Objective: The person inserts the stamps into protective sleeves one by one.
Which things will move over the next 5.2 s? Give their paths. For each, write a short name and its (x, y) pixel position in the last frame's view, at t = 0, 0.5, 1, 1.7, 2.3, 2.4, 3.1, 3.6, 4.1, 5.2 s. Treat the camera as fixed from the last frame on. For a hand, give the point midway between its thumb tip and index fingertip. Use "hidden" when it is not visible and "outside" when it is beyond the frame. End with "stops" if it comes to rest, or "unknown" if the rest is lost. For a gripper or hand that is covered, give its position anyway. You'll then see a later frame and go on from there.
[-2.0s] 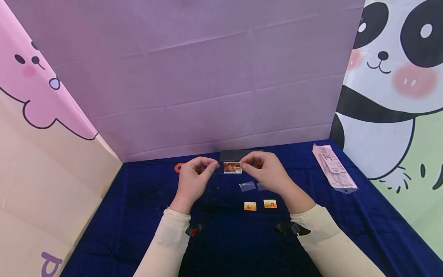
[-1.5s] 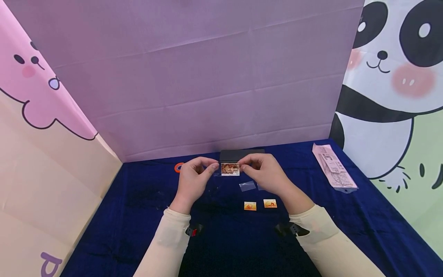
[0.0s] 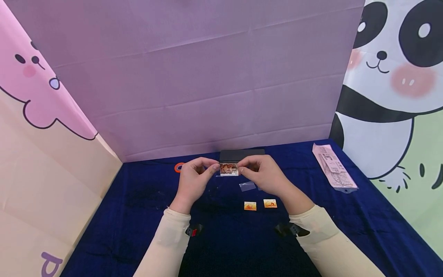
brown and white picture stamp: (229, 169) (228, 169) (228, 169) (230, 169) (226, 167) (223, 168) (218, 175) (218, 187) (220, 195) (220, 196)
larger clear plastic sleeve: (225, 170) (225, 169) (227, 169) (228, 170) (225, 168) (222, 168) (217, 176) (217, 187) (219, 195) (220, 196)
left hand: (227, 164) (228, 165) (228, 164) (229, 164) (225, 164) (223, 164) (219, 171) (220, 180) (220, 188) (220, 187)
right hand: (245, 168) (246, 169) (246, 167) (246, 168) (252, 163) (253, 163) (260, 180) (261, 195) (261, 203) (263, 201)

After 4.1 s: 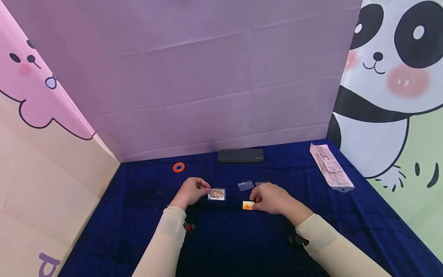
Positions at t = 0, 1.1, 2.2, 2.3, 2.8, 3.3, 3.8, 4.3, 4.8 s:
yellow stamp with orange motif: (248, 205) (249, 202) (270, 172) (272, 171) (275, 169) (274, 169) (270, 168) (263, 163) (252, 160)
small clear plastic sleeve: (246, 185) (246, 185) (246, 185) (246, 185) (246, 185) (246, 188) (244, 184) (236, 176) (229, 168)
left hand: (218, 188) (218, 187) (247, 183) (249, 182) (251, 183) (251, 184) (249, 179) (241, 171) (234, 166)
right hand: (259, 202) (261, 200) (280, 170) (282, 169) (285, 168) (283, 168) (280, 167) (274, 163) (263, 159)

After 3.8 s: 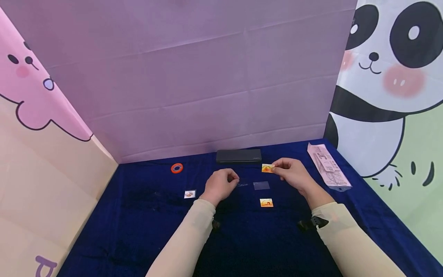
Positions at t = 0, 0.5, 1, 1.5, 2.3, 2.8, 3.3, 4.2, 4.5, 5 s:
yellow stamp with orange motif: (268, 168) (261, 163) (249, 160) (242, 164) (242, 164) (241, 166) (238, 169) stops
small clear plastic sleeve: (242, 184) (234, 176) (226, 168) (224, 168) (227, 169) stops
left hand: (247, 179) (239, 171) (232, 167) (227, 166) (231, 168) stops
right hand: (278, 167) (272, 163) (260, 159) (254, 162) (253, 162) (252, 164) stops

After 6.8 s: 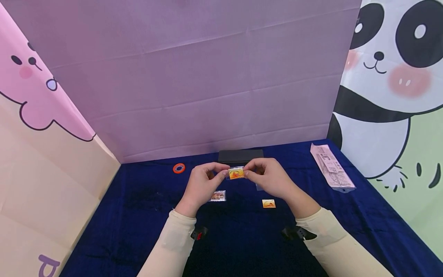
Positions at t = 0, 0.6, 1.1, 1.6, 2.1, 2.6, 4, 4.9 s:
yellow stamp with orange motif: (236, 173) (236, 173) (236, 174) (239, 176) (245, 176) (247, 185) (245, 189) hidden
small clear plastic sleeve: (233, 173) (235, 172) (236, 173) (239, 175) (245, 176) (245, 185) (244, 189) hidden
yellow stamp with dark motif: (269, 204) (269, 204) (269, 204) (269, 204) (269, 204) (269, 204) (272, 198) (296, 177)
left hand: (237, 169) (235, 170) (237, 169) (241, 171) (247, 173) (248, 180) (248, 184) (265, 180)
right hand: (251, 172) (251, 171) (252, 173) (265, 182) (278, 194) (279, 197) (284, 198) (305, 176)

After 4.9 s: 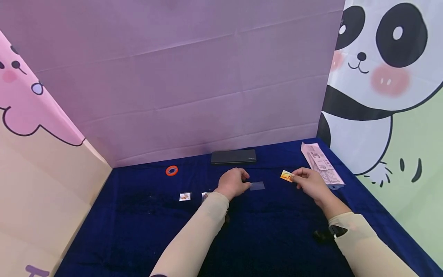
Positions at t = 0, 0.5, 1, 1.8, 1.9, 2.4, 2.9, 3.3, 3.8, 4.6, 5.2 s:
yellow stamp with dark motif: (287, 176) (287, 176) (287, 176) (285, 174) (284, 174) (278, 172) (258, 171) (246, 169) (240, 168) (239, 166) (236, 169)
small clear plastic sleeve: (257, 185) (258, 185) (259, 187) (253, 180) (252, 179) (241, 172) (229, 170) (224, 172) stops
left hand: (257, 180) (262, 182) (263, 185) (258, 177) (258, 177) (246, 171) (234, 169) (228, 169) stops
right hand: (296, 174) (297, 175) (296, 174) (294, 172) (294, 173) (287, 169) (268, 167) (257, 165) (252, 163) (252, 162) (249, 167)

